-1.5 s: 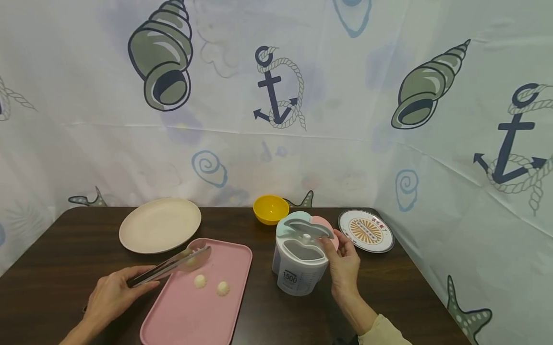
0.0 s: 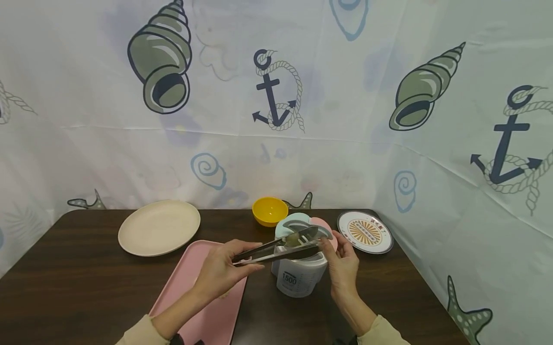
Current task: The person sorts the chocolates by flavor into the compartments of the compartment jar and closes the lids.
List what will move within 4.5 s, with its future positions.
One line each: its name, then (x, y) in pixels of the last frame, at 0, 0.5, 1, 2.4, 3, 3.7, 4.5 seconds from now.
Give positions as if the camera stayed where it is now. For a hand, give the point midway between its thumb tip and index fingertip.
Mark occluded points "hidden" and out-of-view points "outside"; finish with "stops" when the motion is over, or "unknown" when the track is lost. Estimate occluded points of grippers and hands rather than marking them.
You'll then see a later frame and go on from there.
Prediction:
metal tongs: (276, 250) (252, 246) (178, 274) (175, 277) (252, 248) (278, 250) (200, 279)
white chocolate ball: (292, 241) (296, 281) stops
white chocolate ball: (199, 284) (199, 284) (199, 284) hidden hidden (298, 240) (286, 283)
left hand: (255, 256) (230, 255) (159, 285) (157, 288) (231, 259) (257, 258) (178, 290)

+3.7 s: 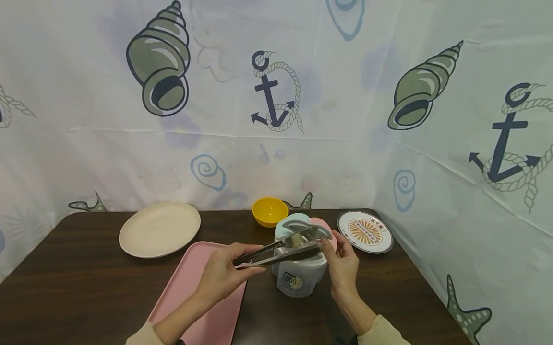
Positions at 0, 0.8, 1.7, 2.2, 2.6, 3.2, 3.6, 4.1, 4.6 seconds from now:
metal tongs: (277, 250) (201, 280) (197, 290) (248, 252) (274, 248) (272, 251) (174, 262) (100, 304) (111, 304)
white chocolate ball: (297, 241) (286, 283) stops
white chocolate ball: (223, 291) (223, 291) hidden hidden (298, 236) (302, 287) stops
left hand: (257, 259) (179, 291) (177, 301) (227, 263) (252, 257) (248, 259) (156, 273) (73, 317) (97, 289)

